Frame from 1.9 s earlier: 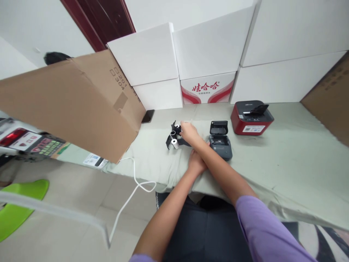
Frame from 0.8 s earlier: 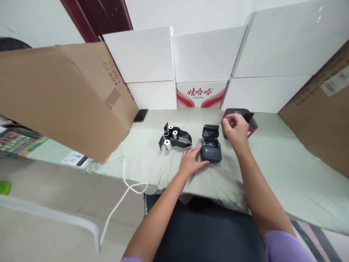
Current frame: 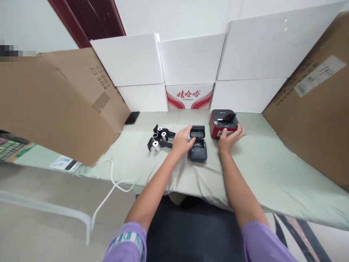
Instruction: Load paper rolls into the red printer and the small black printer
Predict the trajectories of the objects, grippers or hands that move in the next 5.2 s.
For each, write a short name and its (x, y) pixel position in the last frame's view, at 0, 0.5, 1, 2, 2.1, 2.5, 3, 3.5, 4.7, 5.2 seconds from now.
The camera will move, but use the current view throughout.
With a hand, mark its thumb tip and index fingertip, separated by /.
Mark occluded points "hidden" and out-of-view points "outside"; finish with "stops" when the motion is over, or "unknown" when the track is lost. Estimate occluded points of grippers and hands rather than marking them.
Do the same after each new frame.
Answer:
white paper roll with black tail: (156, 146) (156, 146) (173, 141) (198, 143) (198, 143) hidden hidden hidden hidden hidden
left hand: (194, 139)/(194, 127) (157, 145)/(155, 141) (176, 138)/(175, 129) (196, 131)/(196, 127) (197, 133)/(198, 129) (197, 142)/(197, 134) (198, 143)/(196, 136) (194, 144)/(195, 134) (192, 145)/(197, 137) (196, 145)/(197, 135)
right hand: (225, 130)/(238, 124) (226, 130)/(237, 124) (227, 130)/(237, 124) (227, 131)/(236, 124) (227, 131)/(236, 124) (226, 130)/(236, 125) (226, 131)/(237, 124) (225, 130)/(236, 124) (201, 136)/(200, 138) (201, 143)/(198, 138)

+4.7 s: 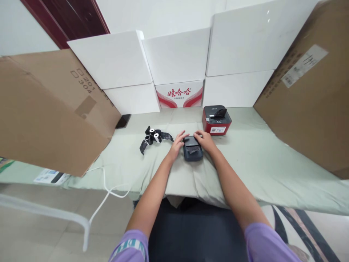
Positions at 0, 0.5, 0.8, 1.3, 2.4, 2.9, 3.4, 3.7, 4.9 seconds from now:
small black printer: (193, 148) (193, 149) (193, 149) (193, 148) (193, 135) (234, 149) stops
red printer: (216, 121) (216, 121) (216, 121) (216, 121) (216, 121) (216, 121) (216, 121) (215, 121) (191, 145)
left hand: (186, 145)/(190, 136) (189, 144)/(190, 133) (189, 144)/(190, 134) (186, 139)/(186, 132) (185, 138)/(186, 133) (187, 139)/(188, 134) (204, 127)/(201, 121) (210, 116)/(210, 112) (179, 144)/(179, 135)
right hand: (194, 134)/(194, 136) (194, 142)/(192, 137) (194, 142)/(193, 137) (195, 152)/(195, 144) (188, 144)/(199, 135) (225, 157)/(240, 150) (240, 122)/(238, 122) (216, 127)/(217, 119) (203, 122)/(198, 127)

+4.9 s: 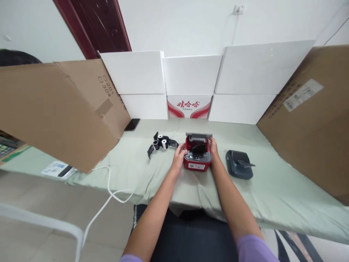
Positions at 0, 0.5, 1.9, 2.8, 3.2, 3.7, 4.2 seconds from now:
black paper roll: (160, 138) (160, 138) (160, 138) (165, 132) (195, 143) (199, 144) (204, 142)
black paper roll: (198, 149) (198, 149) (153, 154) (160, 155) stops
left hand: (187, 152)/(187, 143) (190, 143)/(192, 140) (156, 151)/(153, 149) (172, 126)/(171, 119) (201, 144)/(198, 143) (200, 149)/(203, 142) (205, 146)/(207, 136)

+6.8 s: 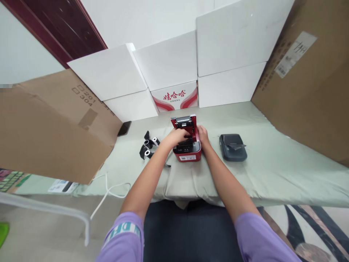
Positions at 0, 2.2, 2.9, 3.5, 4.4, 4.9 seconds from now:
small black printer: (233, 148) (233, 148) (233, 148) (216, 152) (188, 152) (188, 154)
red printer: (187, 144) (214, 116) (210, 122) stops
right hand: (197, 125)/(195, 129) (216, 123)/(214, 107) (214, 126)/(214, 114) (223, 140)/(220, 135) (196, 143)/(195, 137) (195, 145)/(195, 137)

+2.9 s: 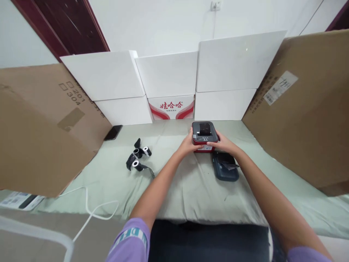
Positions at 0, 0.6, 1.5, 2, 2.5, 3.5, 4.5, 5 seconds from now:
small black printer: (225, 167) (208, 170) (179, 167) stops
left hand: (204, 148)/(193, 126) (203, 186)/(200, 158) (182, 183)/(172, 161) (182, 184)/(173, 161) (183, 184)/(173, 162) (183, 183)/(174, 162) (181, 183)/(169, 158) (181, 182)/(172, 161)
right hand: (208, 143)/(209, 130) (216, 158)/(213, 152) (189, 158)/(188, 151) (188, 160)/(188, 151) (189, 158)/(189, 151) (187, 159)/(185, 153) (189, 159)/(188, 153) (191, 160)/(187, 155)

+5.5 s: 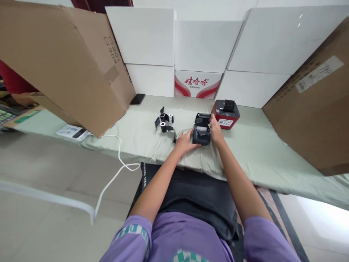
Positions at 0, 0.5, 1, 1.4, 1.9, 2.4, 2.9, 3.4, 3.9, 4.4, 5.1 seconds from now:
white paper roll with black tail: (202, 129) (201, 129) (203, 121) (208, 106) (174, 109) (180, 117) (175, 120) (175, 121) stops
black paper roll: (163, 127) (163, 127) (163, 127) (163, 127) (163, 127) (163, 127) (163, 127) (163, 125) (174, 121) (206, 114) (201, 124)
left hand: (201, 146)/(195, 128) (200, 145)/(195, 128) (200, 145)/(194, 128) (200, 145)/(193, 126) (196, 144)/(191, 131) (197, 144)/(193, 131) (194, 141)/(193, 132) (193, 139)/(191, 130) (197, 142)/(193, 130) stops
right hand: (210, 119)/(210, 114) (204, 131)/(202, 129) (205, 124)/(204, 120) (183, 107)/(181, 100) (172, 113)/(173, 105) (177, 118)/(179, 114) (175, 123)/(176, 118) (165, 127)/(162, 122) (175, 124)/(171, 116) (213, 117)/(213, 114) (204, 128)/(205, 123)

